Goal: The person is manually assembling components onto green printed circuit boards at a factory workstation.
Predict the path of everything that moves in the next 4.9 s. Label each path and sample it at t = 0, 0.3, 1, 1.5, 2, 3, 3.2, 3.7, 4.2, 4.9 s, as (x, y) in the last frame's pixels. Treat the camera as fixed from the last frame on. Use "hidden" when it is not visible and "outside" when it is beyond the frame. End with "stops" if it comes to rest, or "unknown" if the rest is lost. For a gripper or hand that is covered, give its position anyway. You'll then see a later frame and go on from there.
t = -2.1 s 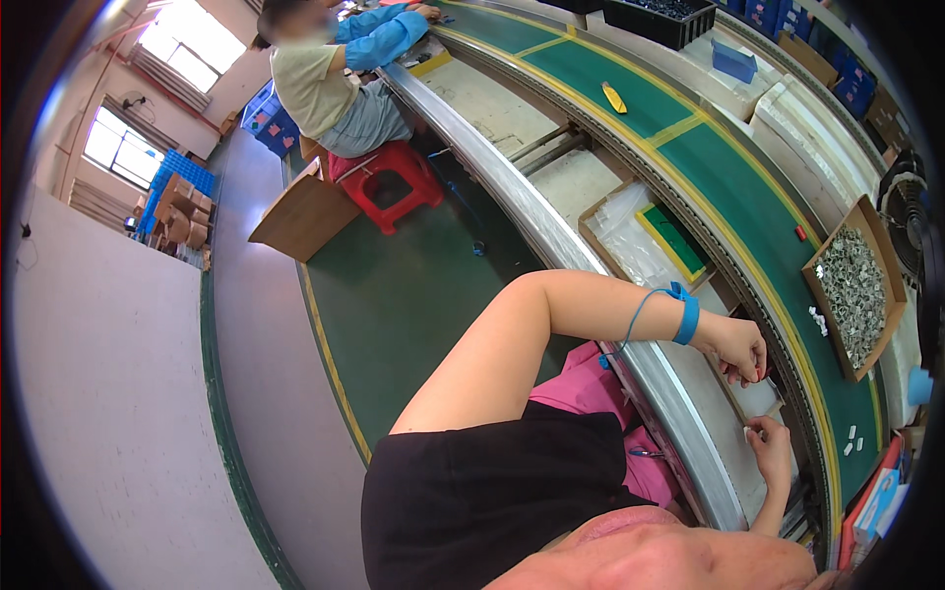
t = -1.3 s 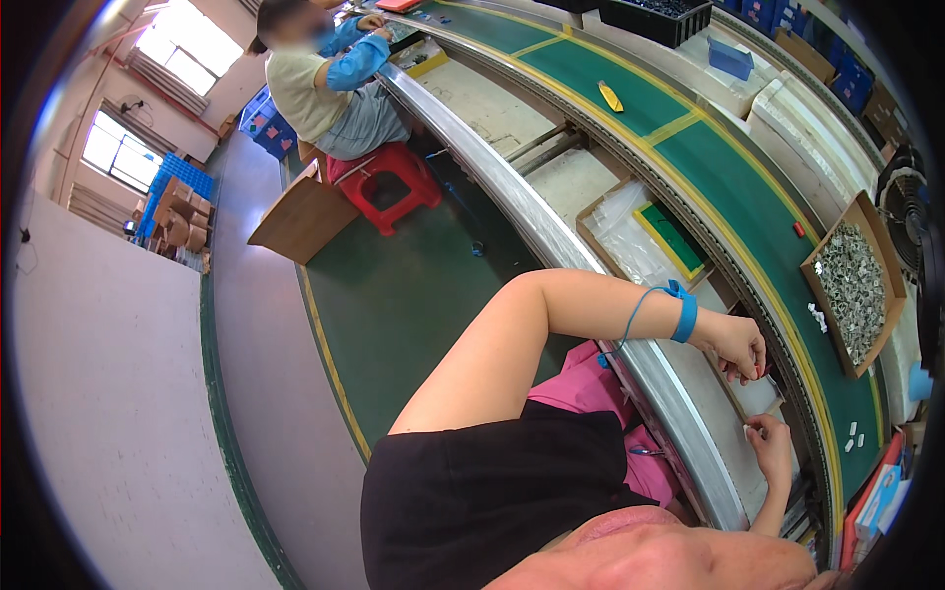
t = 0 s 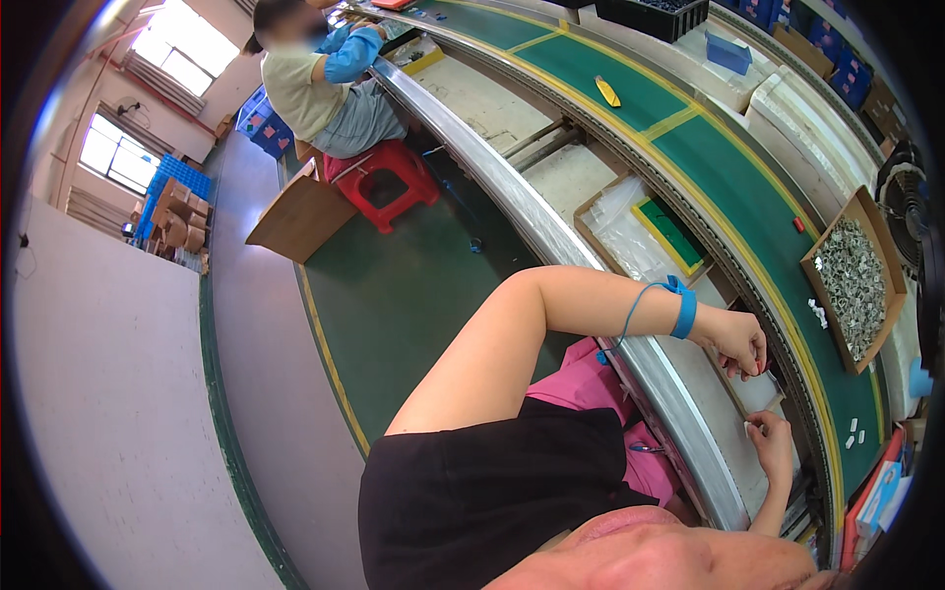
small red component: hidden hidden (758, 366) hidden hidden (758, 372) (740, 359) (740, 354) (740, 354) (756, 357)

